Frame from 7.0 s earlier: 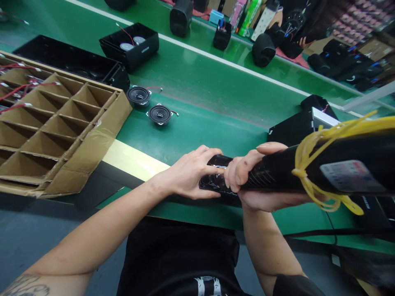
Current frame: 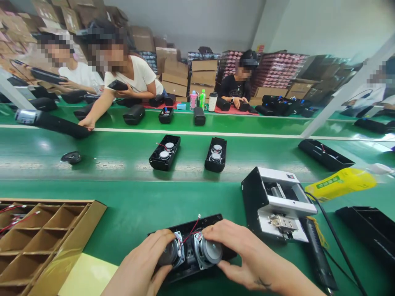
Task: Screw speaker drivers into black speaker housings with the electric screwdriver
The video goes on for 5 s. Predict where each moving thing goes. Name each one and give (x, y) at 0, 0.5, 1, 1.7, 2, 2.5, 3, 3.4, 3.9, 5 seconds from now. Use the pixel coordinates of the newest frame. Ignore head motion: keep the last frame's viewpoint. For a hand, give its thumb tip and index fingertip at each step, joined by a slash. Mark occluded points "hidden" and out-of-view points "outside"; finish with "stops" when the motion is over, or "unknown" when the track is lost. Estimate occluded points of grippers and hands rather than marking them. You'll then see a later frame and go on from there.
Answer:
black electric screwdriver: (318, 251) (318, 251) (318, 251) (318, 251) (318, 251) (318, 251) (318, 251) (318, 251) (318, 251) outside
round speaker driver: (171, 251) (175, 252) (178, 256) (180, 256) (181, 256) (178, 256) (177, 256) (176, 255) (177, 246) (177, 246)
round speaker driver: (209, 249) (209, 239) (203, 246) (205, 248) (206, 249) (203, 248) (202, 248) (200, 247) (204, 252) (204, 252)
left hand: (164, 261)/(177, 240) (164, 258)/(173, 239) (163, 263)/(180, 250) (170, 253)/(181, 249) (170, 254)/(183, 247) (175, 258)/(182, 246) (179, 260)/(181, 245) (180, 262)/(181, 245) unknown
right hand: (226, 260)/(203, 240) (219, 250)/(203, 228) (211, 252)/(194, 241) (207, 255)/(196, 242) (208, 257)/(196, 239) (205, 258)/(196, 241) (206, 256)/(196, 240) (205, 254)/(196, 240) (307, 226)/(303, 224) outside

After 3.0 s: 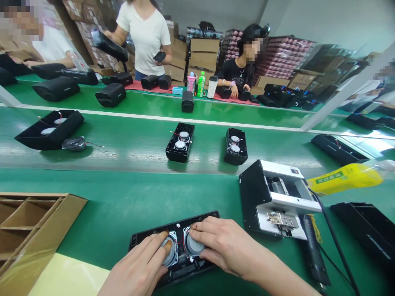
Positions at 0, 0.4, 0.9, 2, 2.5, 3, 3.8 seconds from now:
black electric screwdriver: (314, 249) (314, 249) (314, 249) outside outside hidden (324, 242)
black speaker housing: (176, 247) (176, 247) hidden hidden hidden (194, 256) (203, 272)
round speaker driver: (194, 241) (193, 240) (202, 249) stops
right hand: (198, 255)/(188, 238) (197, 253)/(188, 238) (306, 224)/(300, 221) unknown

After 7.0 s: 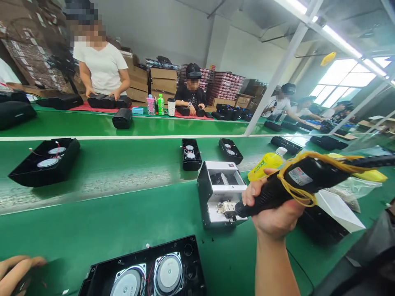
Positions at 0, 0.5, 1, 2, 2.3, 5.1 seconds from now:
black electric screwdriver: (290, 183) (288, 195) (263, 202) (198, 220) (220, 220) hidden
black speaker housing: (147, 273) (147, 273) (135, 294) outside (140, 292) (148, 281)
right hand: (308, 198)/(264, 173) (317, 212)/(263, 174) unknown

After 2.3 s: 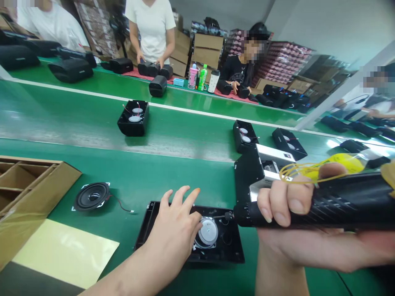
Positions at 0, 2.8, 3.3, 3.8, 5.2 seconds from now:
black electric screwdriver: (324, 202) hidden outside outside (280, 181)
black speaker housing: (190, 234) (196, 229) (194, 231) (194, 231) (181, 229)
left hand: (196, 218)/(195, 225) (202, 221)/(211, 202) (219, 195)/(217, 202) (216, 193)/(219, 188) (198, 235)/(208, 218)

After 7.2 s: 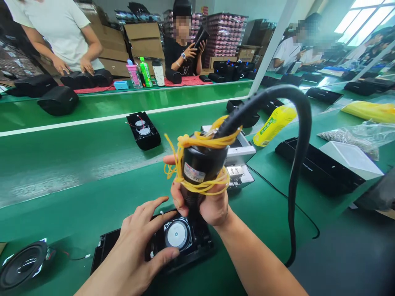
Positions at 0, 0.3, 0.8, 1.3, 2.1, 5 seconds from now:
black electric screwdriver: (199, 173) (245, 160) (295, 172) (293, 193) (303, 194) (329, 126)
round speaker driver: (178, 234) (178, 235) (180, 234) (180, 235) (179, 236) (183, 248)
left hand: (170, 240)/(177, 216) (176, 223)/(184, 212) (180, 188)/(178, 185) (167, 261)/(188, 251) (175, 245)/(183, 226) unknown
right hand: (224, 176)/(166, 166) (295, 165)/(192, 146) (389, 148)/(301, 138) (331, 183)/(296, 176) (343, 183)/(298, 179) (374, 135)/(282, 119)

